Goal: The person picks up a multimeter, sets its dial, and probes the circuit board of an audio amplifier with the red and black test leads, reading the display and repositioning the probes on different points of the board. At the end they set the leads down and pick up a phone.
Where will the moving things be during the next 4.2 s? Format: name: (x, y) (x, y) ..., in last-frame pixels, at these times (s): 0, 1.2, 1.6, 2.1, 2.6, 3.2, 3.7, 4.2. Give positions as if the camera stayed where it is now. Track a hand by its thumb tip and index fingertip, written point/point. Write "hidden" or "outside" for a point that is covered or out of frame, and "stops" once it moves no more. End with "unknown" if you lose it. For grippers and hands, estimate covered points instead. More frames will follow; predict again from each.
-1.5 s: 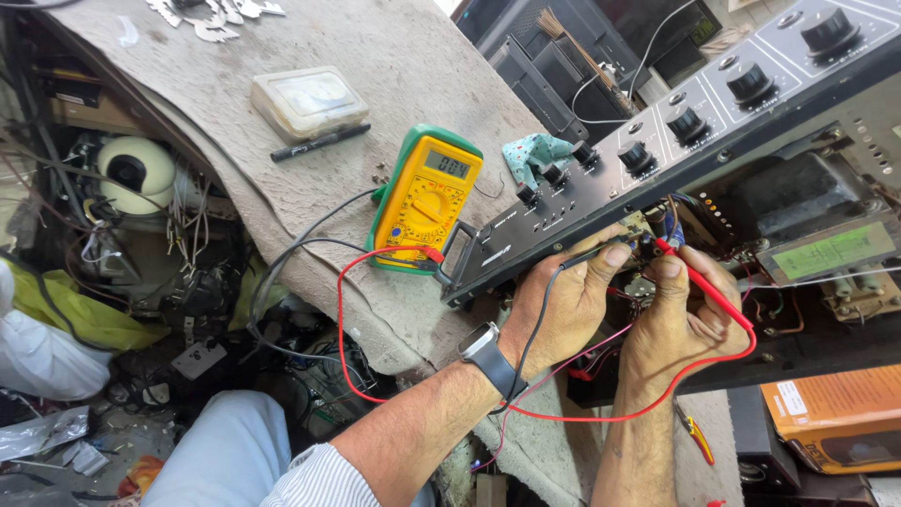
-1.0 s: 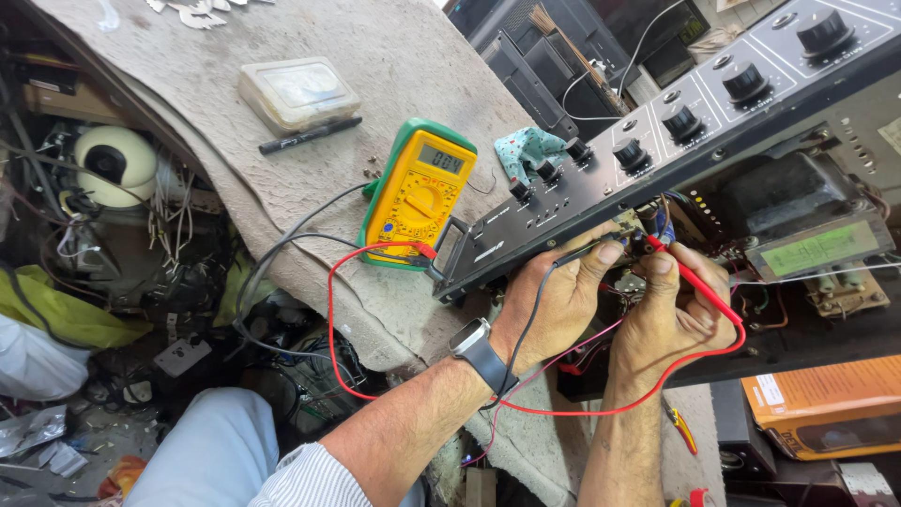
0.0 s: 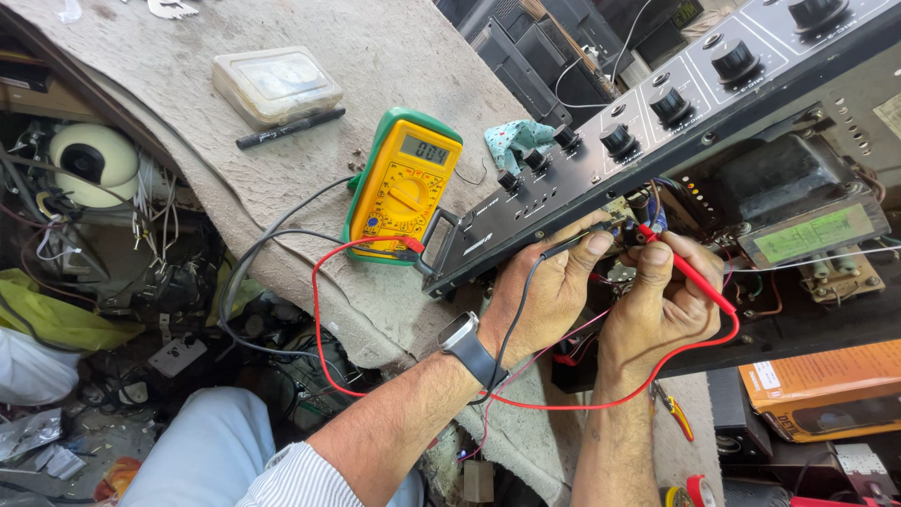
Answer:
black test probe with lead: (574, 239) (580, 249) (580, 259) (578, 263) (579, 261) (587, 269) stops
left hand: (604, 237)/(611, 213) (610, 251)/(612, 223) (612, 254)/(614, 225) (614, 253)/(611, 228) (604, 255)/(603, 230) (610, 260)/(608, 238) stops
right hand: (660, 245)/(666, 243) (672, 253)/(665, 260) (673, 253)/(666, 255) (671, 252)/(664, 258) (673, 251)/(667, 254) stops

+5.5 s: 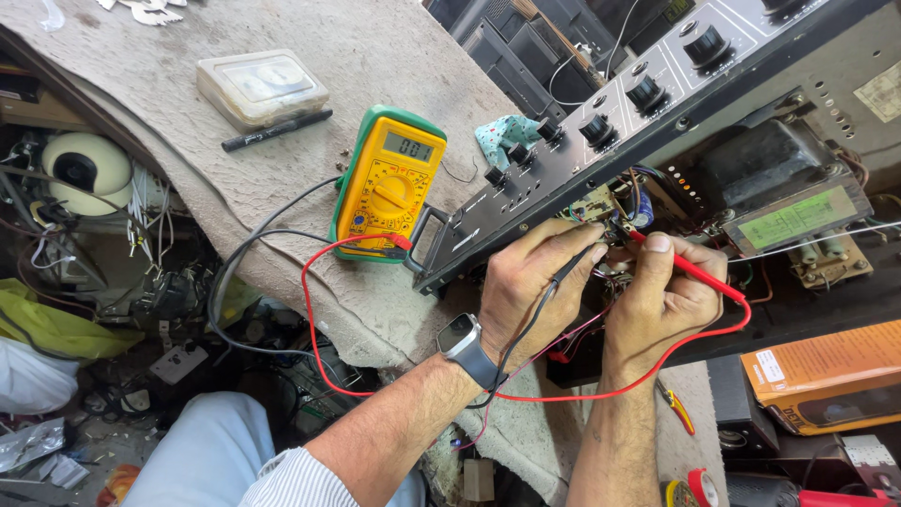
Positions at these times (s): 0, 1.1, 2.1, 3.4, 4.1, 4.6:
black test probe with lead: (574, 261) (578, 258) (574, 239) (571, 236) (567, 250) (568, 256)
left hand: (598, 248)/(597, 227) (598, 245)/(602, 224) (600, 234)/(600, 217) (603, 230)/(600, 215) (593, 245)/(594, 225) (598, 241)/(592, 221)

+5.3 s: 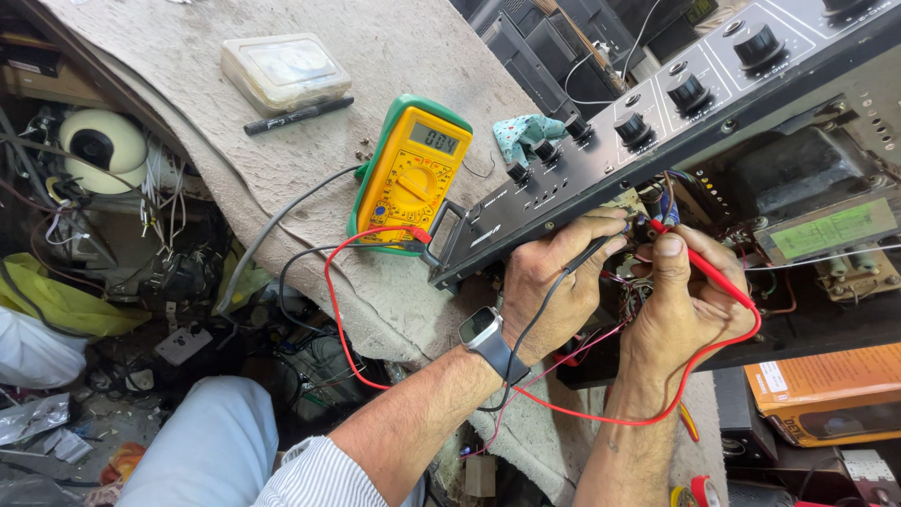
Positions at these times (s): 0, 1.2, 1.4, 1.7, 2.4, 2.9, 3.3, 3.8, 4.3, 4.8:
left hand: (616, 238)/(621, 221) (621, 237)/(622, 219) (621, 237)/(621, 220) (623, 237)/(622, 219) (622, 241)/(624, 219) (622, 243)/(624, 221) (622, 242)/(624, 220) (620, 244)/(622, 224) (620, 249)/(621, 228) (613, 263)/(630, 253)

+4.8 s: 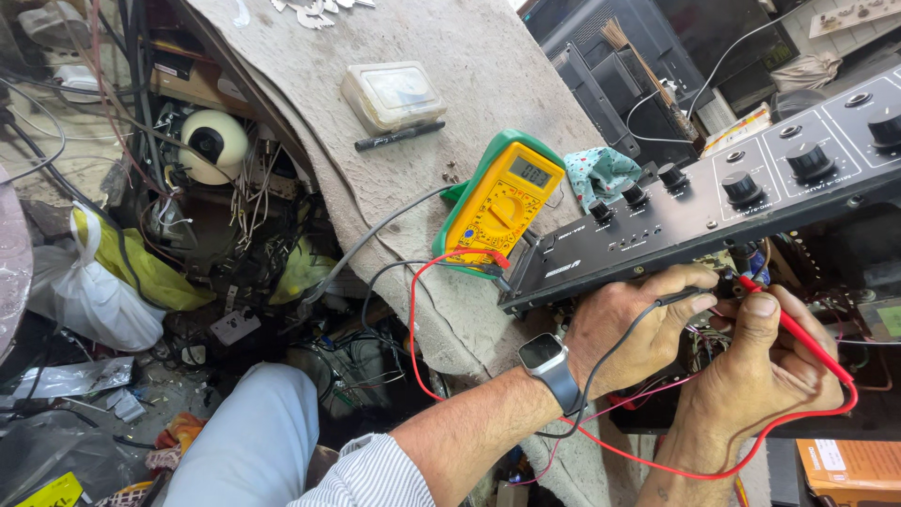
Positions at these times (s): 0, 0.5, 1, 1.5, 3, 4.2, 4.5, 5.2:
red test probe with lead: (795, 330) (826, 372) (756, 479) (791, 476) (765, 441) (834, 378) (824, 373) (804, 334)
black test probe with lead: (684, 293) (688, 322) (757, 410) (793, 398) (716, 377) (664, 305) (666, 301) (680, 295)
left hand: (691, 310)/(710, 303) (718, 329)/(712, 304) (708, 394)/(725, 373) (503, 232)/(503, 201) (701, 392)/(721, 346) (685, 309)/(685, 278) (687, 306)/(689, 275) (700, 302)/(705, 272)
right hand: (761, 293)/(769, 292) (800, 334)/(801, 325) (786, 428)/(793, 402) (848, 440)/(814, 397) (699, 396)/(717, 369) (820, 370)/(824, 346) (815, 362)/(815, 341) (779, 301)/(768, 301)

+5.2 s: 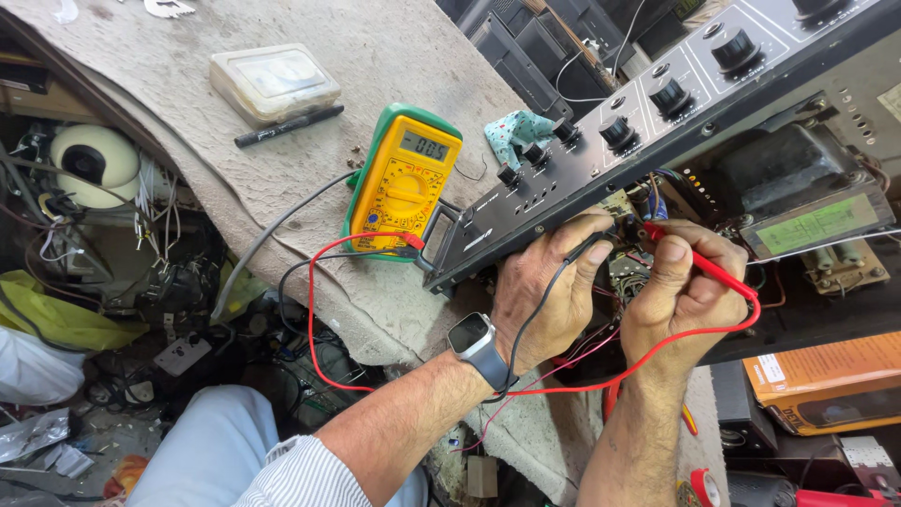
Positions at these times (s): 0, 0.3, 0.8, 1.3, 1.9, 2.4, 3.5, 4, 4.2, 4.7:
red test probe with lead: (703, 262) (690, 259) (685, 266) (690, 265) (692, 264) (689, 264) (655, 327) (678, 339) (681, 342) (694, 337)
black test probe with lead: (587, 244) (587, 243) (585, 239) (588, 236) (586, 236) (582, 236) (637, 314) (663, 325) (665, 334) (673, 326)
left hand: (605, 248)/(605, 217) (606, 248)/(606, 219) (602, 242)/(608, 221) (599, 241)/(609, 221) (600, 239)/(609, 223) (599, 240)/(607, 220) (494, 269)/(511, 244) (394, 196)/(384, 195) (395, 194)/(389, 199) (391, 205)/(360, 141)
right hand: (676, 234)/(671, 237) (661, 229)/(661, 236) (649, 238)/(664, 228) (657, 240)/(664, 236) (655, 242)/(666, 234) (656, 239)/(667, 228) (621, 310)/(649, 283) (649, 308)/(677, 287) (648, 307)/(678, 289) (655, 299)/(682, 284)

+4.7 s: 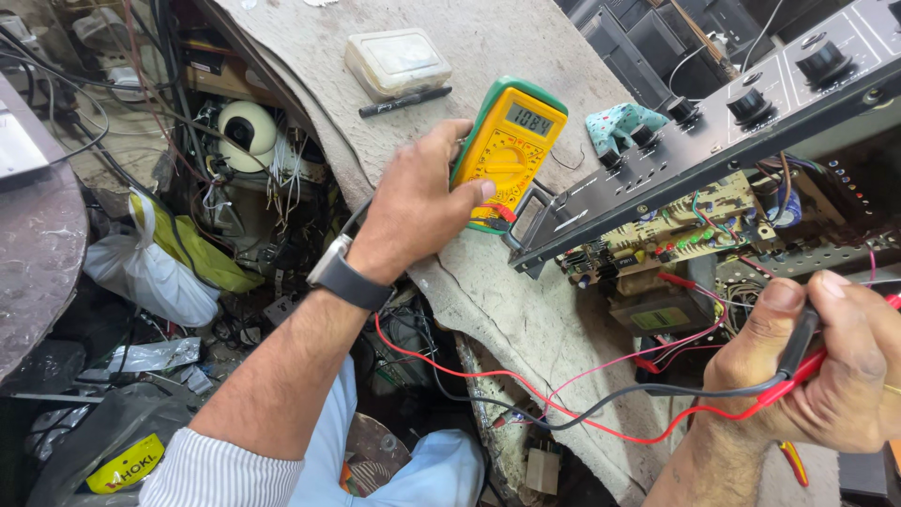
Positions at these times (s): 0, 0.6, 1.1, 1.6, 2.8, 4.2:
yellow and green digital multimeter: (508, 155) (512, 129) (527, 149) (518, 108) (509, 138) (509, 138)
red test probe with lead: (828, 352) (826, 353) (830, 360) (834, 356) (836, 378) (850, 264)
black test probe with lead: (801, 337) (813, 342) (823, 350) (826, 351) (693, 332) (693, 246)
left hand: (489, 183)/(468, 120) (495, 150)/(491, 108) (521, 150)/(520, 125) (510, 117)/(508, 88) (746, 316)/(756, 272) (718, 246)/(715, 219)
right hand: (780, 303)/(819, 290) (794, 288)/(831, 280) (801, 291)/(832, 288) (802, 306)/(839, 294) (818, 338)/(897, 324) (814, 236)/(823, 241)

